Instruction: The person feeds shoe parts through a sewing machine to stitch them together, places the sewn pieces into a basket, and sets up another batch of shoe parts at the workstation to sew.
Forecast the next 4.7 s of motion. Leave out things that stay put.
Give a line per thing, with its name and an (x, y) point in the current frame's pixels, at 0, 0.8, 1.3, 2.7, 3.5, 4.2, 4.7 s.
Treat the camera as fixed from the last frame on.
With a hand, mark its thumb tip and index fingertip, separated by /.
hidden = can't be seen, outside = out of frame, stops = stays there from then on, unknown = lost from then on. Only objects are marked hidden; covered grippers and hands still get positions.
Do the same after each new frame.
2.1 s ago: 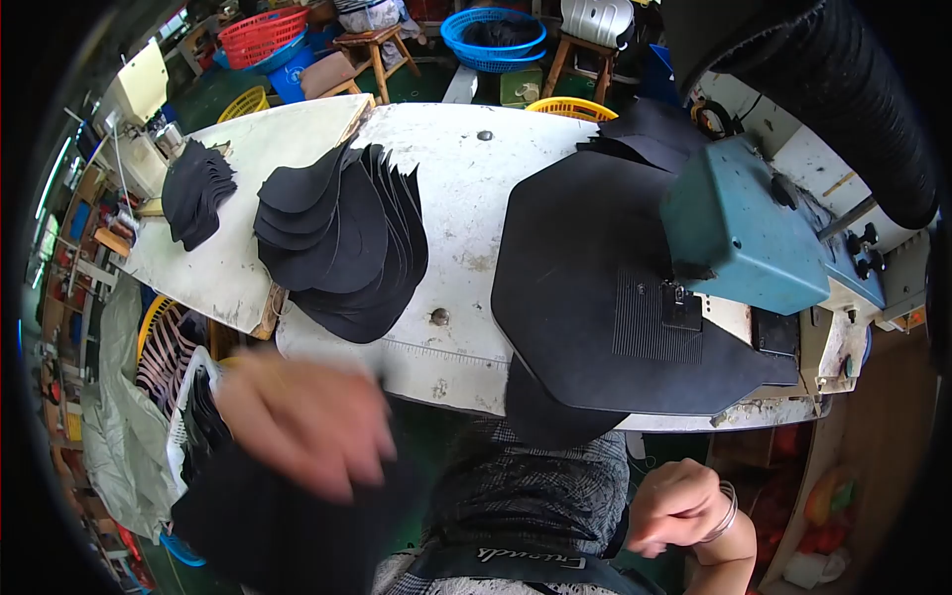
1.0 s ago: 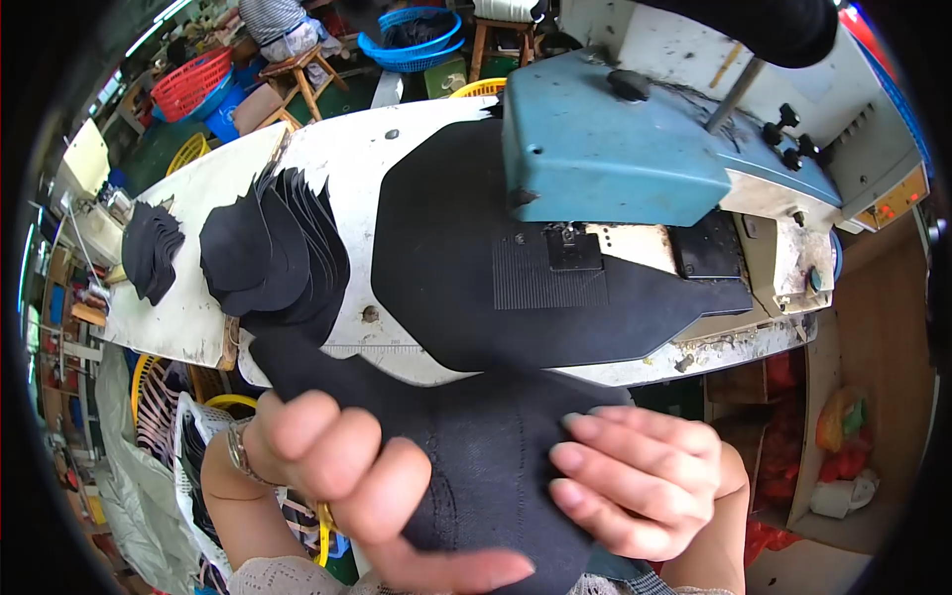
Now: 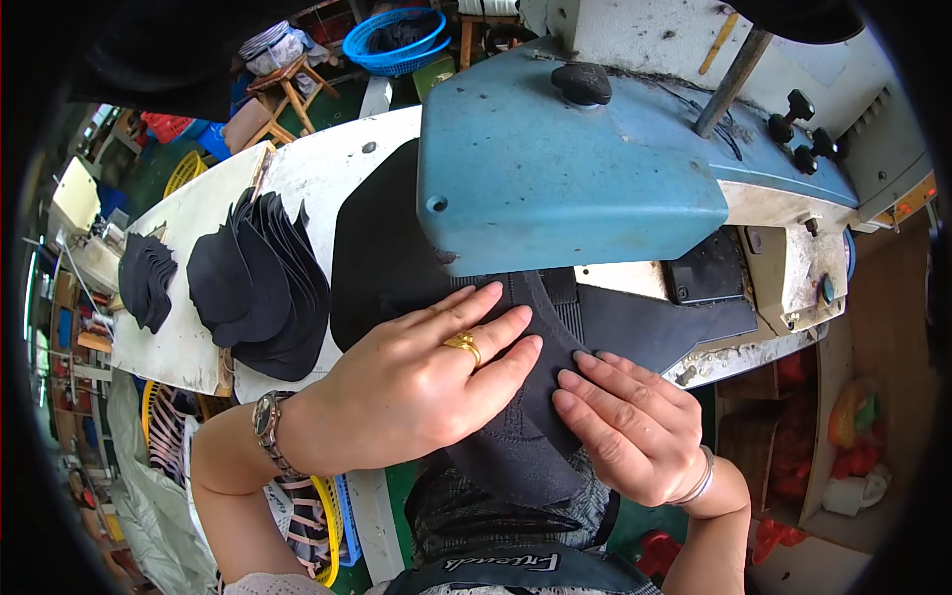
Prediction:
large stack of black shoe parts: (262, 286) (262, 286) (262, 286) (262, 286) (262, 286) (240, 304) (258, 300)
black shoe upper piece: (521, 387) (516, 381) (501, 349) hidden (372, 544) (216, 263) hidden
left hand: (484, 379)/(522, 345) (477, 350)/(525, 320) (471, 314)/(508, 295) (416, 172)/(445, 150) (372, 527)/(374, 523) (174, 264)/(171, 246) (231, 312)/(203, 281)
right hand: (581, 428)/(565, 392) (581, 406)/(571, 369) (581, 412)/(601, 388) (533, 348)/(556, 305) (441, 429)/(470, 448) (341, 358)/(360, 301) (277, 256)/(282, 260)

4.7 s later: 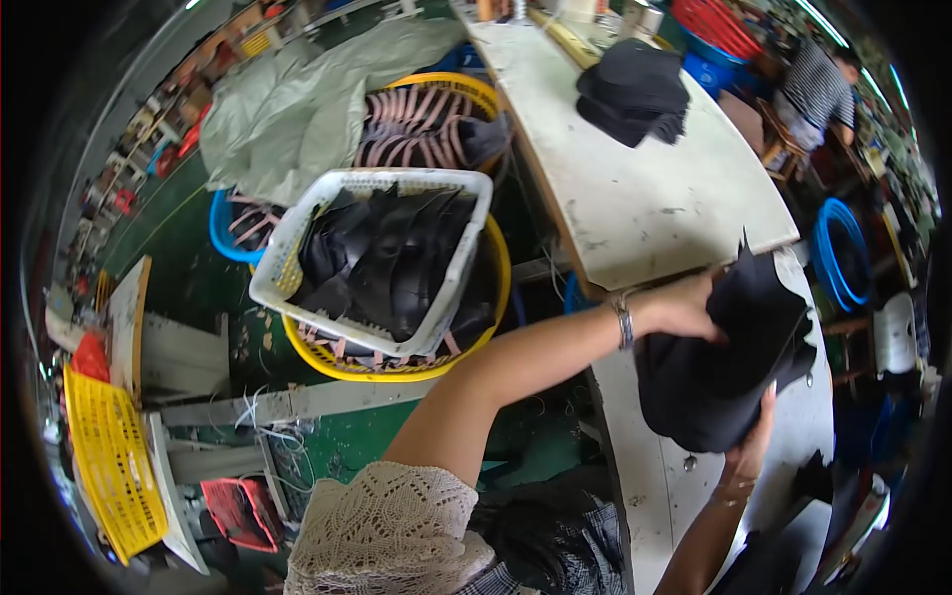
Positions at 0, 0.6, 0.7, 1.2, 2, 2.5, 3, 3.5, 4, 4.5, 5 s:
large stack of black shoe parts: (721, 354) (713, 407) (708, 411) (709, 412) (539, 532) (226, 563) hidden (97, 443) (101, 442) hidden hidden
left hand: (719, 338)/(730, 265) (686, 402)/(691, 320) (683, 395)/(703, 333) (695, 418)/(709, 383) outside/(489, 544) (247, 584)/(231, 544) unknown
right hand: (768, 387)/(751, 365) (765, 489)/(741, 440) (737, 475)/(735, 442) (725, 461)/(712, 436) outside/(581, 546) (317, 593)/(290, 552) unknown

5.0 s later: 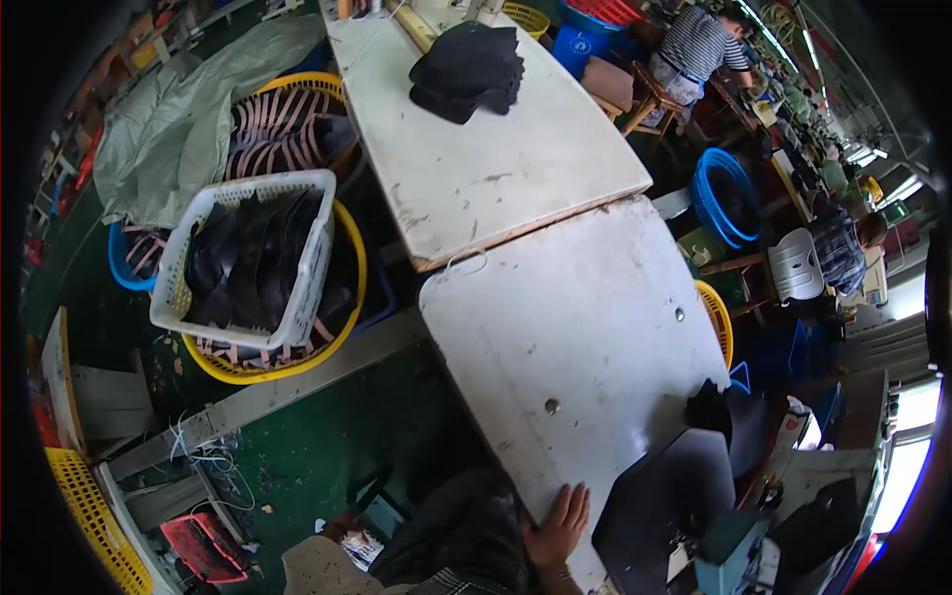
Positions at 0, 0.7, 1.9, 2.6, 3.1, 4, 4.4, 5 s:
small stack of black shoe parts: (467, 71) (467, 71) (520, 302) (593, 441) (599, 439) (611, 436) stops
left hand: (363, 547)/(363, 521) (489, 399)/(470, 408) (468, 328)/(491, 337) (552, 452)/(576, 459) outside (631, 569)/(654, 563) (637, 567)/(659, 556) (638, 567)/(657, 566)
right hand: (519, 516)/(568, 488) (526, 511)/(572, 483) (542, 413)/(592, 389) (593, 485)/(613, 475) outside (626, 592)/(643, 576) (636, 593)/(653, 581) (640, 590)/(659, 578)

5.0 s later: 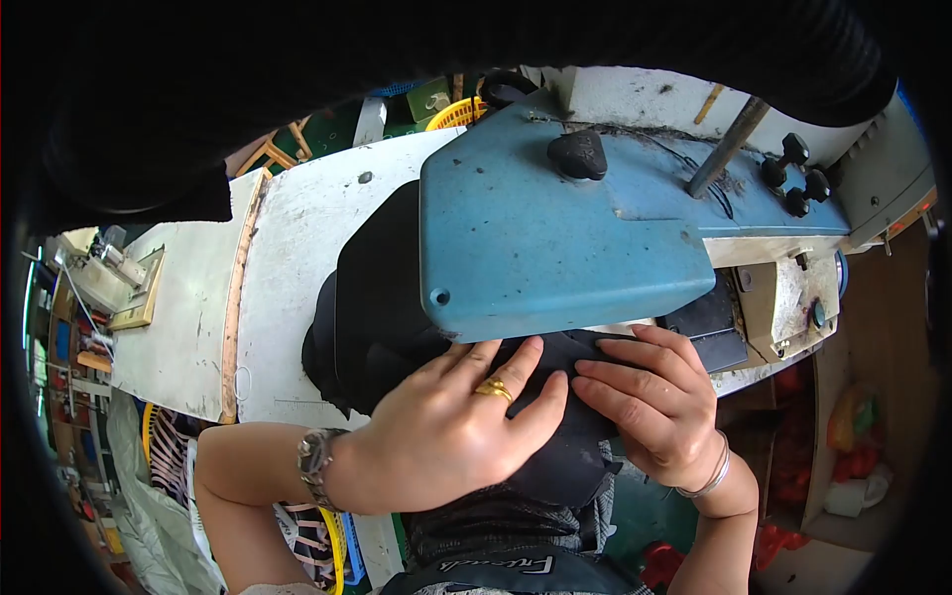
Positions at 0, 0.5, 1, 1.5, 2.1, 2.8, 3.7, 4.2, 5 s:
black shoe upper piece: (558, 416) (503, 406) (439, 362) (415, 305) (259, 336) stops
black shoe upper piece: hidden hidden hidden hidden hidden (270, 460) (495, 391) (515, 386) (488, 392)
left hand: (510, 415)/(545, 376) (484, 378)/(499, 367) (438, 319)/(466, 315) (392, 256)/(444, 250) (276, 391)/(273, 344) (296, 528)/(282, 520) (474, 436)/(497, 385) (483, 425)/(502, 366) (446, 356)/(498, 330)
right hand: (602, 415)/(582, 380) (601, 416)/(571, 369) (589, 406)/(554, 349) (585, 365)/(534, 319) (430, 467)/(394, 443) (354, 531)/(333, 509) (570, 457)/(559, 432) (587, 421)/(569, 392) (599, 412)/(567, 357)

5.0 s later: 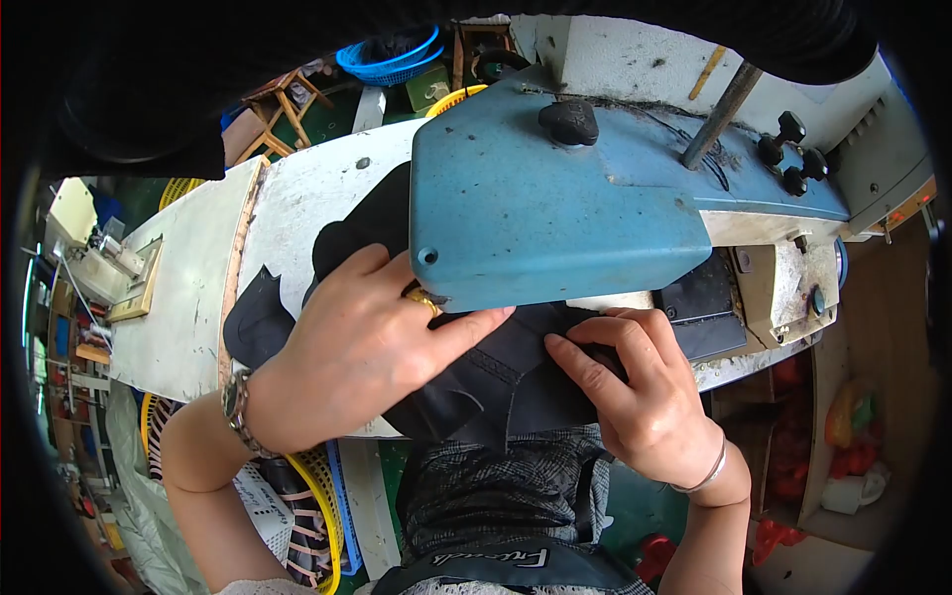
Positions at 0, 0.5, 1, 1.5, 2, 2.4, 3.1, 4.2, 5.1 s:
black shoe upper piece: (483, 372) (417, 330) (397, 261) (227, 301) (257, 333) stops
black shoe upper piece: hidden hidden hidden hidden hidden (154, 428) (396, 456) (509, 387) (528, 366)
left hand: (441, 333)/(493, 307) (416, 281)/(434, 271) (386, 210)/(432, 206) (221, 332)/(232, 308) (300, 398)/(278, 334) (305, 450)/(284, 455) (472, 424)/(484, 406) (497, 421)/(516, 365) (438, 361)/(500, 337)
right hand: (596, 393)/(563, 335) (581, 374)/(550, 313) (582, 346)/(539, 305) (580, 353)/(548, 324) (399, 362)/(370, 336) (360, 487)/(349, 477) (581, 434)/(562, 398) (588, 400)/(565, 353) (604, 402)/(577, 343)

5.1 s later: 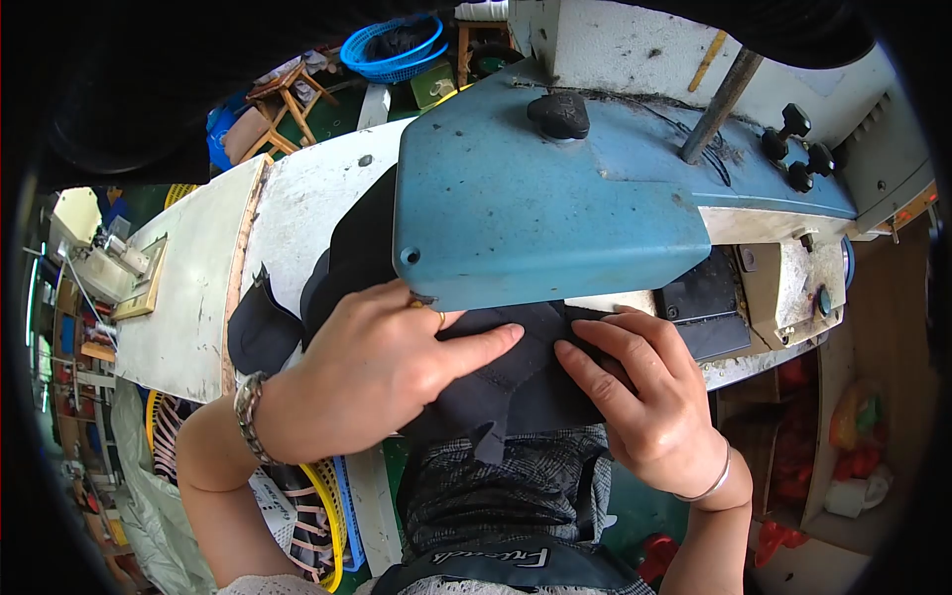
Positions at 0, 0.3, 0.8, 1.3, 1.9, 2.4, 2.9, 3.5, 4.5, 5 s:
black shoe upper piece: (491, 375) (447, 358) (415, 321) (367, 243) (227, 315) (249, 310) stops
black shoe upper piece: hidden hidden hidden hidden hidden hidden (338, 363) (321, 306) (519, 387) (530, 385)
left hand: (433, 360)/(496, 336) (414, 315)/(496, 306) (375, 270)/(409, 242) (344, 301)/(409, 294) (239, 353)/(238, 319) (365, 392)/(364, 303) (292, 372)/(314, 362) (266, 346)/(259, 336) (487, 413)/(503, 357) (492, 394)/(513, 339)
right hand: (602, 404)/(575, 343) (593, 392)/(558, 328) (577, 359)/(542, 302) (620, 369)/(604, 341) (815, 138)/(818, 122) (822, 154)/(806, 122) (496, 470)/(462, 443) (422, 460)/(374, 409) (570, 412)/(544, 361) (577, 395)/(552, 339)

